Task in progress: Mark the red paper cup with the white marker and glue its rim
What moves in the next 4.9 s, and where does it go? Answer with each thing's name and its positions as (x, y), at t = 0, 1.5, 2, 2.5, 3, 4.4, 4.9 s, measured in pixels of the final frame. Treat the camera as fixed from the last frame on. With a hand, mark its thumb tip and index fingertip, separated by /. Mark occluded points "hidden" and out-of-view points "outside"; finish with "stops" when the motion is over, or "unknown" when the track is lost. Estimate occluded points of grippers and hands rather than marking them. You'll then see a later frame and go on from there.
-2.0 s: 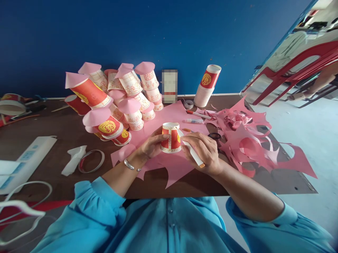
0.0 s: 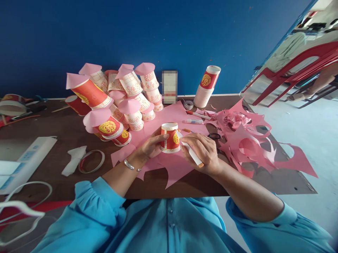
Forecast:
red paper cup: (170, 138) (169, 138) (169, 137) (164, 134) stops
white marker: (191, 151) (192, 151) (192, 152) (191, 151) (191, 150) (192, 148) (191, 134)
left hand: (170, 135)/(175, 126) (165, 132)/(172, 128) (163, 130)/(173, 128) (159, 122)/(171, 123) (160, 123)/(172, 127) (161, 121)/(172, 125) (159, 123)/(167, 123)
right hand: (183, 144)/(177, 141) (185, 143)/(178, 141) (185, 145)/(179, 141) (184, 145)/(178, 141) (184, 145)/(178, 139) (183, 147)/(178, 138) (184, 136)/(177, 129)

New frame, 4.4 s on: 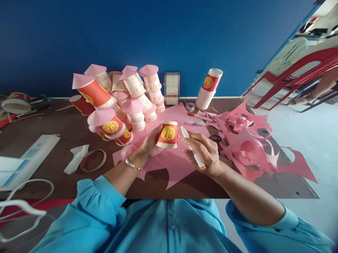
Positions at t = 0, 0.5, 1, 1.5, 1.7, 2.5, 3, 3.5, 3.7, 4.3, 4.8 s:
white marker: (193, 149) (193, 135) (189, 131) (188, 131) (193, 128) (234, 122) (232, 113) (228, 121) (207, 120) (183, 126) (178, 126)
pile of pink paper scraps: (247, 140) (247, 140) (247, 140) (247, 140) (247, 140) (248, 126) (248, 120) (244, 123) stops
left hand: (163, 122)/(173, 126) (161, 123)/(168, 124) (159, 123)/(170, 124) (159, 121)/(168, 122) (159, 121)/(168, 122) (170, 130)/(171, 123) (172, 133)/(172, 120) (174, 134)/(170, 124) (173, 132)/(167, 122) (175, 142)/(173, 124) (173, 134)/(170, 124)
right hand: (185, 148)/(180, 139) (186, 137)/(179, 130) (183, 137)/(179, 129) (184, 137)/(180, 130) (190, 139)/(185, 131) (226, 128)/(224, 121) (224, 119)/(222, 113) (219, 125)/(215, 116) (199, 127)/(196, 113) (184, 132)/(174, 124) (181, 131)/(172, 128)

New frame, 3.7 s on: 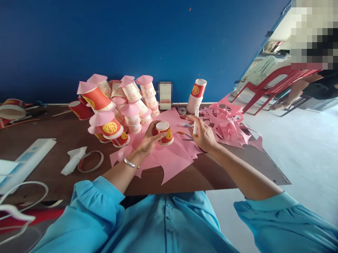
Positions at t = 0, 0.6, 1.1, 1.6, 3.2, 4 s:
white marker: (196, 121) (176, 128) (172, 128) (177, 128) stops
left hand: (167, 132)/(161, 124) (169, 141)/(167, 126) (167, 134)/(164, 126) (167, 133)/(161, 124) unknown
right hand: (189, 127)/(186, 115) (177, 134)/(168, 127) (174, 132)/(167, 130) (179, 131)/(173, 130) (181, 130)/(172, 129) (179, 131)/(171, 127)

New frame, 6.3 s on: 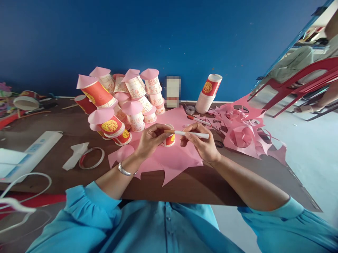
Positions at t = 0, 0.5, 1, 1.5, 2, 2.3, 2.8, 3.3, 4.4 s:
white marker: (191, 134) (183, 129) (183, 122) (183, 128) stops
left hand: (173, 133)/(170, 131) (171, 133)/(168, 130) (170, 132)/(164, 116) (170, 134)/(169, 125) (170, 136)/(171, 126) (172, 133)/(171, 126) (170, 128)/(167, 124) (143, 153)/(147, 147) (169, 121)/(167, 118)
right hand: (186, 133)/(185, 134) (191, 128)/(186, 127) (189, 122)/(188, 124) (184, 129)/(183, 126) (171, 151)/(171, 126) (171, 145)/(174, 124) (171, 145)/(177, 123) (170, 145)/(175, 124) (186, 126)/(182, 122)

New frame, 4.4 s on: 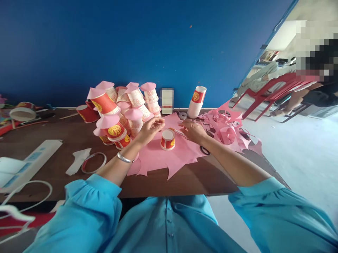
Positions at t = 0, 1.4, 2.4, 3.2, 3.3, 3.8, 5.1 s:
clear glue tube: (183, 122) (173, 117) (177, 113) (168, 124) (169, 123) (178, 116) (178, 121)
left hand: (166, 125)/(164, 123) (164, 124)/(163, 124) (158, 124)/(156, 126) (163, 129)/(164, 126) (163, 128)/(163, 127) (149, 134)/(159, 126) (136, 120)/(125, 100)
right hand: (181, 130)/(177, 127) (175, 119)/(174, 120) (176, 117)/(173, 116) (166, 128)/(167, 127) (167, 128)/(169, 126) (175, 118)/(177, 119) (171, 124)/(173, 125)

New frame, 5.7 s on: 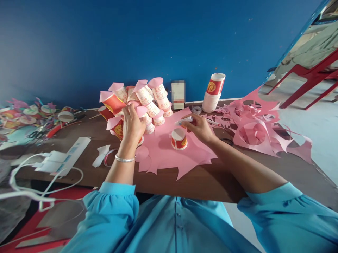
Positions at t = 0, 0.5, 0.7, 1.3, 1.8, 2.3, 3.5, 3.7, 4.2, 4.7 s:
red cup with pink cone roof: (113, 103) (113, 103) (113, 103) (110, 110) (114, 108) (118, 106) stops
red cup with pink cone roof: (117, 127) (117, 127) (117, 127) (117, 127) (117, 127) (117, 127) (117, 131) (116, 130) (115, 131) (101, 129)
left hand: (143, 119)/(135, 104) (143, 120)/(138, 105) (144, 121)/(136, 104) (98, 105)/(89, 106) (116, 105)/(102, 98) (123, 110)/(109, 95) (122, 133)/(105, 121) (124, 133)/(106, 119) (121, 131)/(103, 122) (111, 129)/(91, 119)

